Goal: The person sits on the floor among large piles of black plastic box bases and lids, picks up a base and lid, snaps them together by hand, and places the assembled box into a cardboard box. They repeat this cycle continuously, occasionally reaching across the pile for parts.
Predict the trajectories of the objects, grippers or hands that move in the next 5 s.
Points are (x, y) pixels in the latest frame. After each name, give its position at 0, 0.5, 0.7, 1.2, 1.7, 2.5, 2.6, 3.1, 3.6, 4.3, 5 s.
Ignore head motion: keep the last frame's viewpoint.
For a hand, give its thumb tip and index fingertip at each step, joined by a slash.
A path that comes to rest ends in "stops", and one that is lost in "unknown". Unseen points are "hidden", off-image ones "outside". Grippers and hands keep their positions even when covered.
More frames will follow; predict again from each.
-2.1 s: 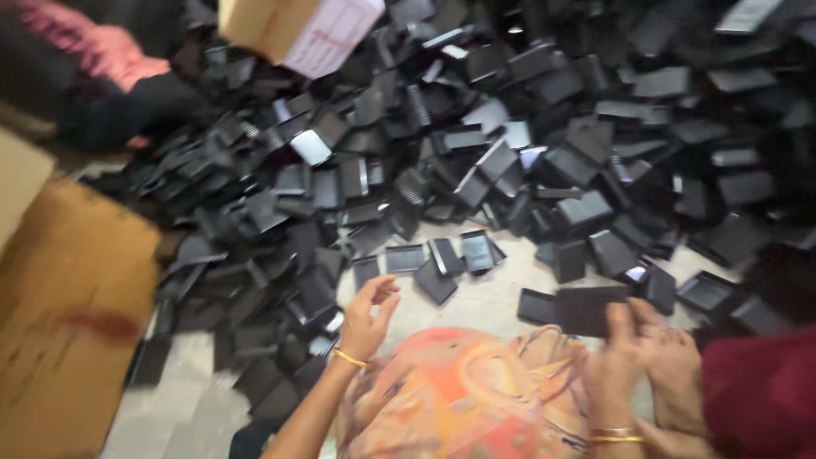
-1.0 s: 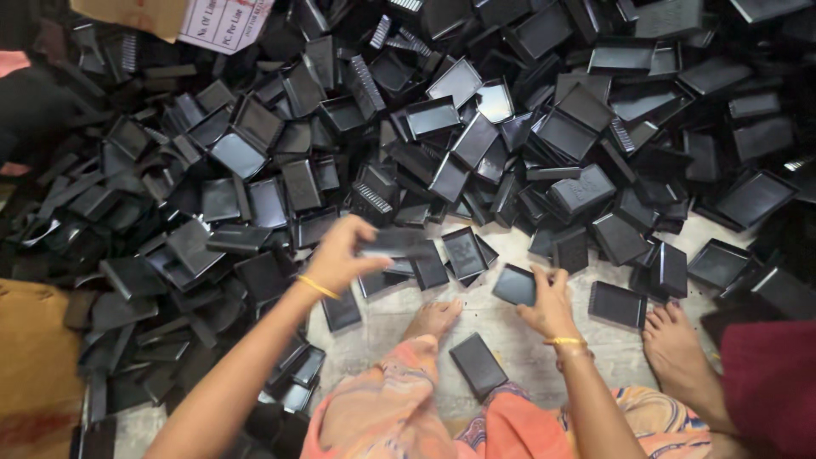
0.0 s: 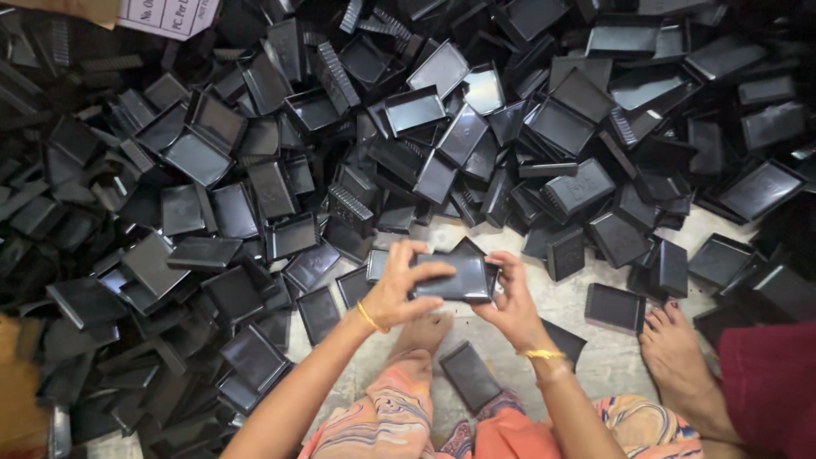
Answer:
black plastic box lid: (449, 277) (498, 286) (494, 308) (456, 366) stops
black plastic box base: (485, 283) (505, 303) hidden hidden hidden hidden hidden hidden hidden hidden hidden
black plastic box base: (469, 249) (469, 249) (469, 249) (469, 259) (471, 302) (491, 307) (490, 307) (509, 311) (510, 407) stops
black plastic box lid: (565, 342) (565, 342) (565, 342) (534, 335) (505, 299) (513, 301) (512, 301) hidden hidden hidden hidden
black plastic box lid: (435, 177) (435, 177) (435, 177) (435, 177) (435, 177) (435, 177) (435, 177) (435, 177) (441, 171) (495, 275) (521, 302)
black plastic box base: (615, 309) (615, 309) (615, 309) (615, 309) (615, 309) (615, 309) (615, 309) (615, 309) (615, 288) (549, 298) (567, 303)
left hand: (438, 305)/(446, 268) (472, 322)/(487, 277) (469, 330)/(474, 298) (475, 289)/(474, 245) (477, 326)/(483, 264) (496, 324)/(495, 282) (496, 325)/(494, 283) (487, 322)/(488, 291) (450, 190)/(458, 160) (473, 308)/(493, 270) (496, 337)/(524, 305)
right hand: (475, 309)/(494, 258) (530, 300)/(537, 259) (510, 323)/(515, 295) (526, 344)/(534, 301) (512, 315)/(522, 300) (499, 335)/(516, 276) (494, 338)/(509, 278) (533, 305)/(524, 290) (583, 305)/(589, 279) (537, 320)/(552, 274) (536, 341)/(574, 270)

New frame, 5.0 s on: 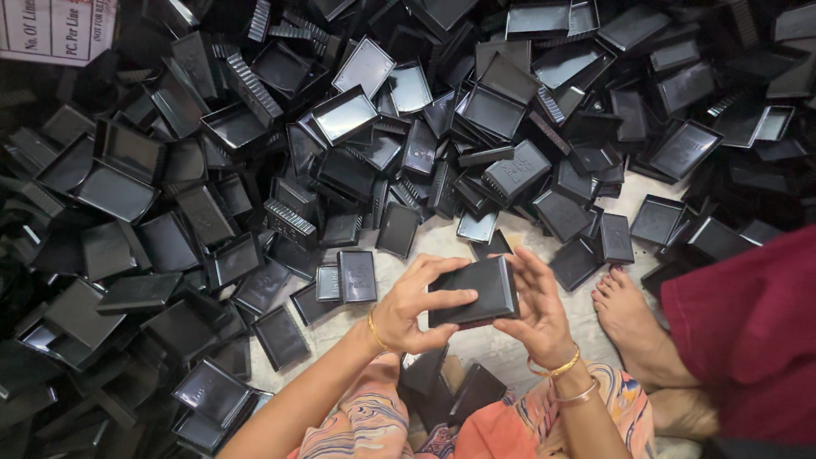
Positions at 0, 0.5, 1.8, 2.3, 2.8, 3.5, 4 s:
black plastic box lid: (422, 370) (422, 370) (422, 370) (422, 370) (432, 374) (439, 414) (497, 89)
black plastic box lid: (472, 292) (479, 301) (482, 324) (482, 324) (477, 332) (662, 345) hidden
black plastic box lid: (398, 229) (398, 229) (457, 277) (473, 293) (484, 355) hidden hidden
black plastic box base: (495, 245) (495, 245) (468, 296) hidden hidden hidden hidden
left hand: (453, 330)/(473, 295) (454, 325)/(452, 292) (459, 317)/(470, 269) (453, 312)/(451, 282) (406, 398)/(435, 353) (423, 333)/(422, 298) (444, 211)/(416, 126)
right hand: (495, 326)/(521, 251) (502, 316)/(503, 289) (483, 314)/(487, 244) (490, 307)/(491, 283) (471, 349)/(464, 291) (618, 367)/(669, 332) (461, 406)/(448, 381)

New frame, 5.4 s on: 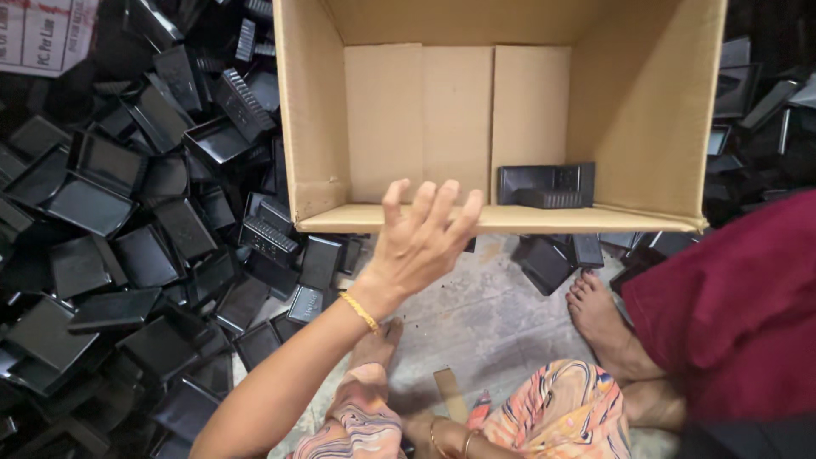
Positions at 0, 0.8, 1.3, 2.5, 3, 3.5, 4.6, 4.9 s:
open brown cardboard box: (497, 115) (486, 149) (486, 149) (486, 149) (486, 149) (486, 149) (475, 215) (468, 226)
black plastic box lid: hidden hidden (337, 289) (425, 315) (436, 307) (471, 341) (526, 208) (526, 208)
black plastic box base: hidden (452, 243) hidden (456, 310) (463, 297) hidden hidden hidden
left hand: (471, 223)/(480, 190) (369, 299)/(366, 274) (350, 311)/(330, 262) (418, 345)/(421, 300) (430, 354)/(430, 304) (385, 350)/(400, 298) outside outside
right hand: outside/(368, 426) (525, 297)/(574, 257) (435, 264)/(457, 231) (454, 339)/(477, 274) (462, 330)/(483, 266) (474, 377)/(478, 322) (497, 378)/(504, 372) (483, 388)/(489, 383)

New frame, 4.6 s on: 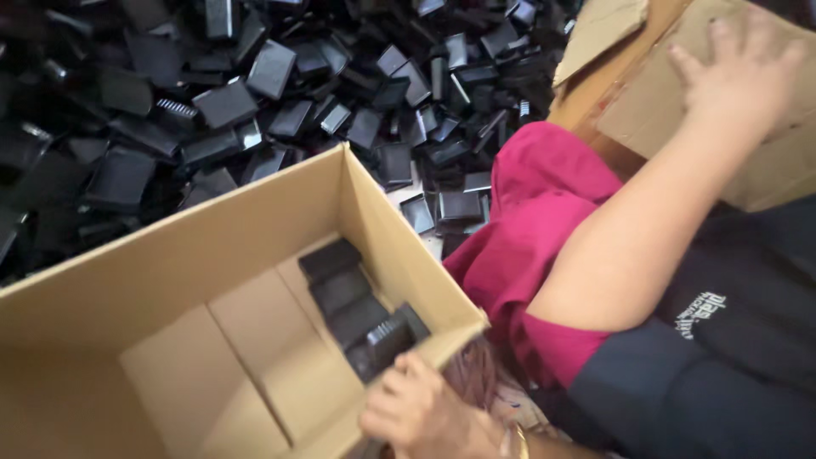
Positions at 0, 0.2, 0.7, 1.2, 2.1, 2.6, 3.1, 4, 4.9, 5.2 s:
open brown cardboard box: (242, 331) (246, 343) (252, 332) (204, 247) (208, 251) (214, 249) (217, 255) stops
black plastic box lid: hidden hidden hidden (249, 408) (249, 408) (249, 408) (249, 408) (325, 387) (335, 441) (309, 417)
black plastic box base: hidden hidden hidden outside outside outside outside outside outside (304, 416)
left hand: (743, 108)/(754, 58) (777, 87)/(787, 47) outside (193, 371)/(180, 356) (192, 368)/(167, 347) (187, 374)/(166, 353) (206, 380)/(175, 356) outside outside/(240, 436) (327, 437)/(295, 389)
right hand: (388, 432)/(387, 423) (381, 454)/(381, 445) (417, 360)/(404, 347) (353, 272)/(336, 255) (218, 301)/(163, 170) (325, 173)/(375, 81) (299, 423)/(268, 372) (324, 419)/(321, 367) (329, 376)/(297, 400) (333, 350)/(304, 347)

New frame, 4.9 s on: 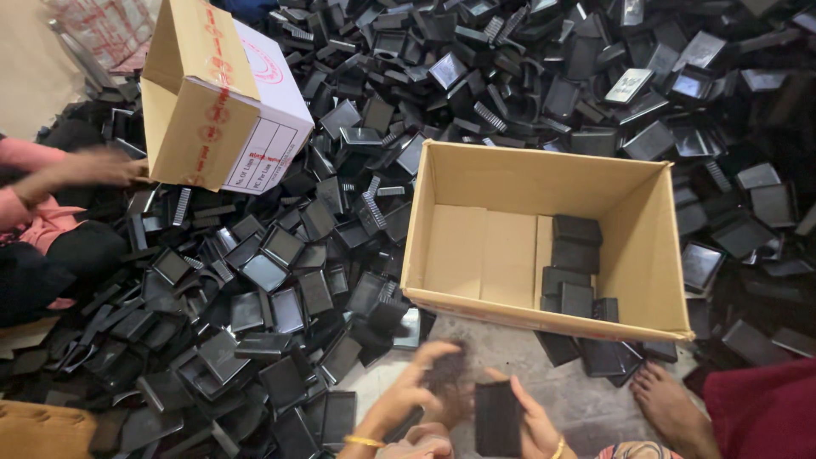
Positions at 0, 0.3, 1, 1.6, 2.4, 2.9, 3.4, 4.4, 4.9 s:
black plastic box lid: (497, 418) (502, 385) (557, 369) (569, 353) (450, 285) stops
black plastic box base: (446, 376) (490, 382) hidden hidden hidden hidden hidden hidden hidden
black plastic box base: hidden hidden hidden hidden (518, 382) (530, 402) (519, 413) (479, 367) (477, 361)
black plastic box lid: hidden hidden hidden hidden (315, 295) (315, 295) (320, 287) (451, 362) (452, 356)
left hand: (431, 406)/(449, 354) (502, 406)/(506, 357) (551, 403)/(569, 333) (529, 398)/(541, 334) (417, 369)/(412, 343) (377, 341)/(367, 329) (346, 280)/(345, 271) (467, 383)/(458, 347) (461, 388)/(462, 345)
right hand: (518, 377)/(484, 371) (534, 362)/(511, 343) (587, 402)/(578, 323) (692, 352)/(634, 335) (510, 394)/(522, 384) (524, 414)/(538, 374) (512, 421)/(527, 375) (471, 372)/(473, 332) (474, 388)/(479, 335)

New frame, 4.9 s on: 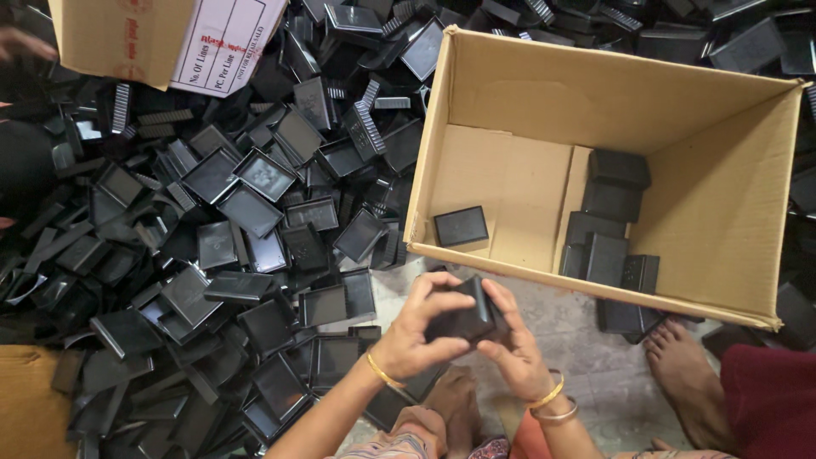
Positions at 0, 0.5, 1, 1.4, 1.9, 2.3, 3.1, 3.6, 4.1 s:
black plastic box base: (479, 310) (489, 337) (614, 217) stops
black plastic box lid: hidden hidden (429, 365) (427, 349) (404, 351) (429, 379) stops
black plastic box base: hidden hidden hidden hidden (605, 326) (535, 332) (495, 320) (476, 337) (516, 353)
black plastic box lid: hidden hidden hidden hidden hidden (365, 328) (387, 312) (447, 325) (294, 295)
left hand: (465, 351)/(470, 304) (447, 348)/(456, 312) (416, 389)/(423, 334) (440, 372)/(441, 334) (409, 352)/(395, 295) (402, 357)/(392, 306) (393, 317)/(386, 279) (463, 354)/(442, 290) (313, 297)/(271, 270)
right hand: (478, 346)/(488, 287) (523, 345)/(526, 309) (537, 341)/(542, 299) (560, 310)/(597, 287) (553, 319)/(618, 293) (523, 335)/(520, 320) (513, 329)/(499, 287) (474, 344)/(474, 294) (522, 326)/(528, 297)

